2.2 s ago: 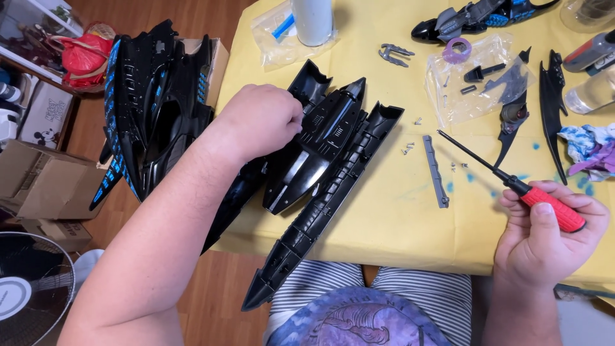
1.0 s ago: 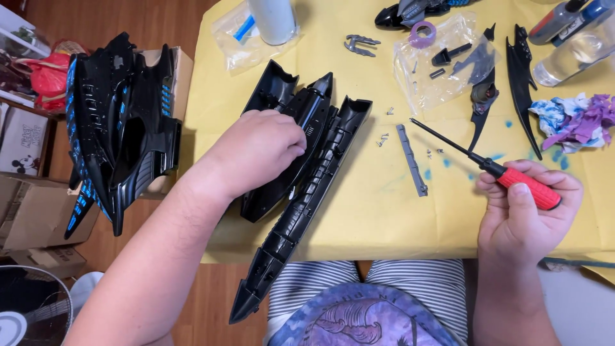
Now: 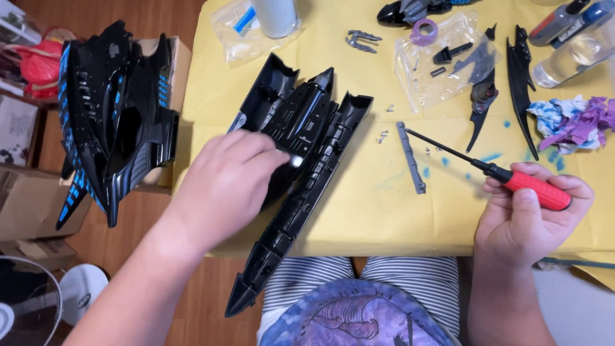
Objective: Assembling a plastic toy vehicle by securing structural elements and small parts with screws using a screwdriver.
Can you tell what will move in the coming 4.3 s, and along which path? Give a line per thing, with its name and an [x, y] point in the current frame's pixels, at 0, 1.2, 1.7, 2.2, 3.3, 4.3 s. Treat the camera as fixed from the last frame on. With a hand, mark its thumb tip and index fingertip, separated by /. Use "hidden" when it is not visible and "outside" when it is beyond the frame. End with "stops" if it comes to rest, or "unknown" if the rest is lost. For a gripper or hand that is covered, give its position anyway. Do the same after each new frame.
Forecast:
red-handled screwdriver: [498, 173] [342, 167] [338, 171] [384, 142] [359, 126] [310, 124]
black twin-pontoon toy vehicle hull: [291, 149] [276, 152] [280, 145] [276, 148] stops
left hand: [262, 166]/[284, 159] [249, 202]/[261, 197] [260, 175]/[273, 178] [263, 179]/[262, 162] [252, 189]/[242, 164] [245, 189]/[240, 163]
right hand: [523, 188]/[560, 184] [375, 159]/[371, 144] [368, 161]/[364, 148] [422, 137]/[439, 112] [379, 117]/[407, 99] [314, 116]/[303, 85]

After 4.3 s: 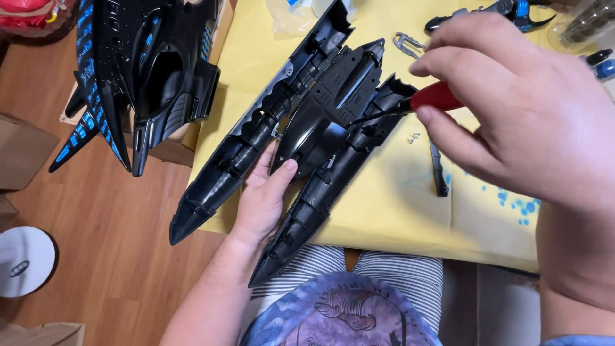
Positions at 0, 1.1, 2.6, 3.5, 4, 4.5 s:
red-handled screwdriver: [415, 103] [410, 96] [392, 64] [404, 83] [410, 79] [500, 148]
left hand: [291, 163]/[281, 137] [288, 164]/[281, 135] [294, 161]/[290, 134] [294, 162]/[289, 136] [295, 162]/[293, 137] [296, 163]/[294, 133]
right hand: [424, 95]/[422, 62] [421, 101]/[412, 78] [385, 76]/[407, 57] [424, 92]/[404, 64] [405, 87]/[419, 65] [530, 153]/[547, 146]

